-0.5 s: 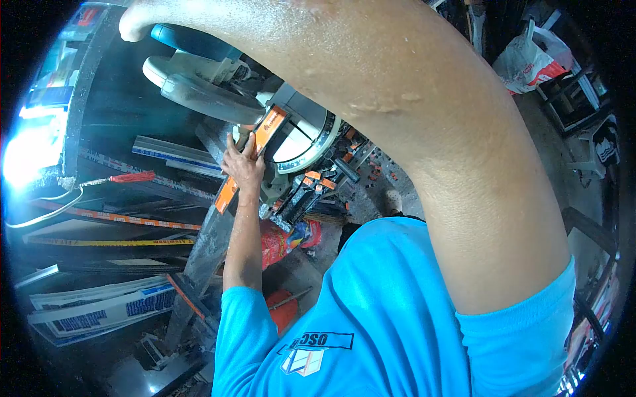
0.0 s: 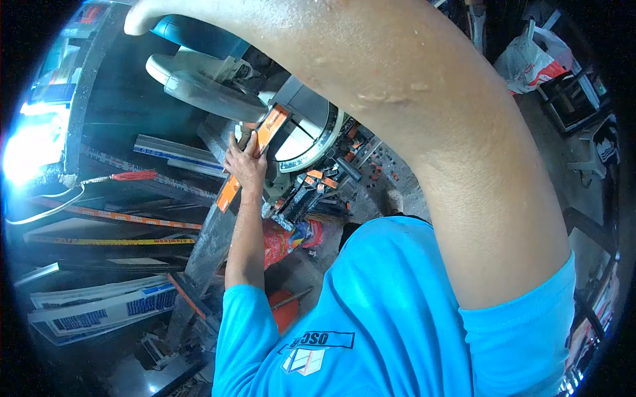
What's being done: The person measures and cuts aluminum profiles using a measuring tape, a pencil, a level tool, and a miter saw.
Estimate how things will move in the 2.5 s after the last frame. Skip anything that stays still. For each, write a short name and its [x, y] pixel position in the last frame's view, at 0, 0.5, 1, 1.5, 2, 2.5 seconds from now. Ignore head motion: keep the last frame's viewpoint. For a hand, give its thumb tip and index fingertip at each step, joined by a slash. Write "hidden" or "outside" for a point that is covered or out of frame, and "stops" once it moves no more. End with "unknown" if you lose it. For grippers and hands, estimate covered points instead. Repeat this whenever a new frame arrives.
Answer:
miter saw head with teal handle: [199, 67] [200, 66] [205, 68] [224, 64] [225, 100] [234, 105]
right hand: outside outside outside [162, 35]/[180, 49] [195, 35]/[233, 61] [217, 41]/[251, 64]

